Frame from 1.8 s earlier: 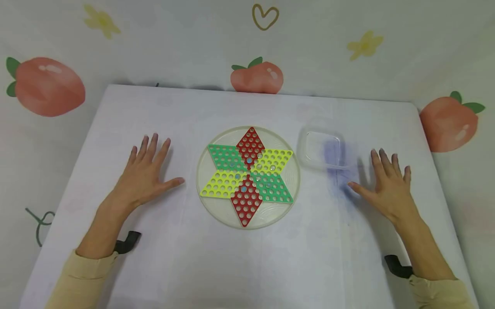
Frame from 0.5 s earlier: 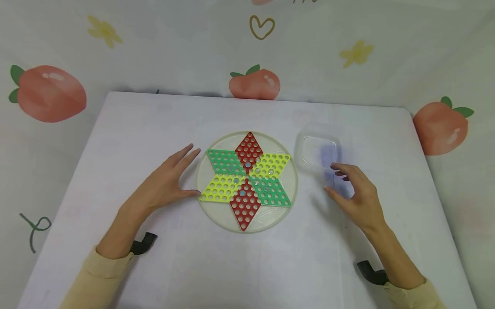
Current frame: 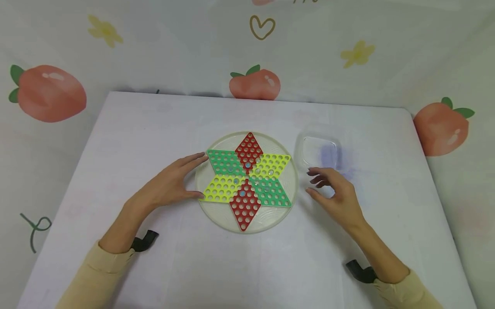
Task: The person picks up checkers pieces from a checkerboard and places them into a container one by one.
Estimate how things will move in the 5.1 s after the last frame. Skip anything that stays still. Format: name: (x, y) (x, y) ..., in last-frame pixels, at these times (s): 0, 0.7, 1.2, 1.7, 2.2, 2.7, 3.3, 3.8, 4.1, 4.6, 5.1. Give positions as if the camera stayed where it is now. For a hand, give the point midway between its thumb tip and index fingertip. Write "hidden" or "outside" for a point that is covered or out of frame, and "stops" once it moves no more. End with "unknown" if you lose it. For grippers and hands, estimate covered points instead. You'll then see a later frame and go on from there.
blue glass marble: (266, 190) (266, 190) (266, 190) (266, 190) (266, 190) (266, 189) (270, 184) (277, 176) (285, 169) (303, 153) (308, 144)
left hand: (201, 179) (209, 179) (208, 173) (205, 168) (200, 165) stops
right hand: (307, 182) (282, 186) (272, 188) (267, 190) (264, 191) (264, 192) (267, 187) (274, 179) (283, 171) (301, 155) (307, 145)

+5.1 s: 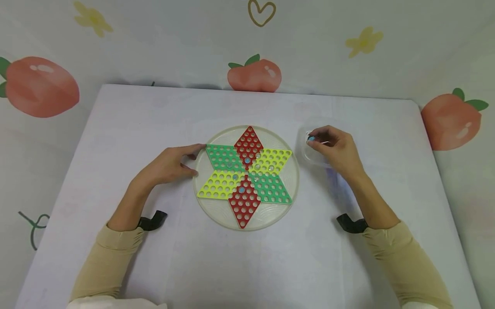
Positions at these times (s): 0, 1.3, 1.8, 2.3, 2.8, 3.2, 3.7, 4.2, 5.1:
right hand: (309, 140) (316, 134) (311, 134) (309, 138) (308, 141) (308, 140) (312, 140) (312, 140) (301, 149)

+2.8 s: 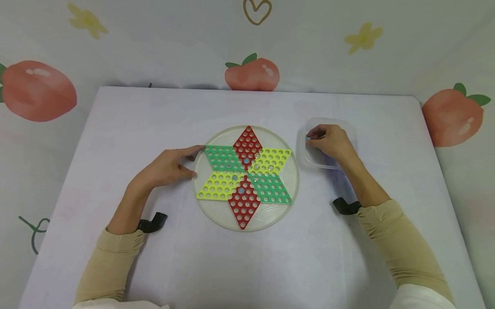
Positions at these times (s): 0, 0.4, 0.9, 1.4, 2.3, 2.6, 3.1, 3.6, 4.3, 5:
right hand: (307, 140) (308, 139) (311, 139) (311, 139) (300, 148) (294, 153) (280, 160) (272, 165) (269, 168) (268, 170)

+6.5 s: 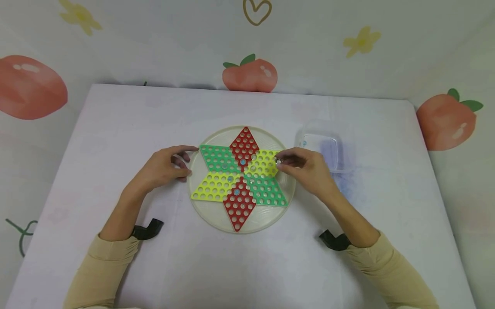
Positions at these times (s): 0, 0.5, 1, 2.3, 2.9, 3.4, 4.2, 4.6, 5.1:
white glass marble: (278, 161) (293, 152) (309, 144) (315, 139) (312, 141) stops
right hand: (276, 163) (291, 154) (307, 144) (313, 140) (311, 142) (309, 143) (311, 139) (313, 135) (303, 143)

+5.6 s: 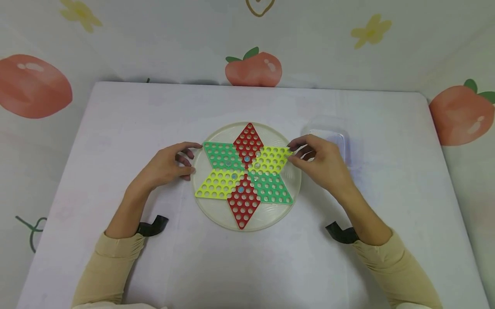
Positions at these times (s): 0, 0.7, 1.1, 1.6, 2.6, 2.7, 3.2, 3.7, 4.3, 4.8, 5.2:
white glass marble: (255, 179) (255, 179) (255, 179) (255, 179) (258, 177) (259, 176) (262, 172) (273, 166) (295, 152) (313, 140) (321, 137)
right hand: (288, 153) (264, 172) (257, 176) (254, 180) (256, 178) (257, 178) (260, 174) (271, 168) (293, 153) (313, 141) (319, 139)

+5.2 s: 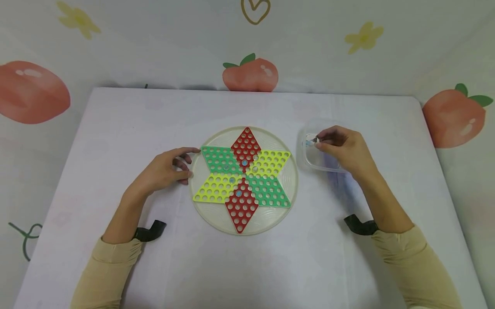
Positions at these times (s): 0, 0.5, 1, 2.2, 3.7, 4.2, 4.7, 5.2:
white glass marble: (317, 140) (317, 143) (312, 145) (310, 144) hidden hidden (307, 148) (307, 148)
right hand: (315, 142) (316, 144) (310, 147) (310, 145) (292, 145) (279, 153) (265, 160) (257, 167)

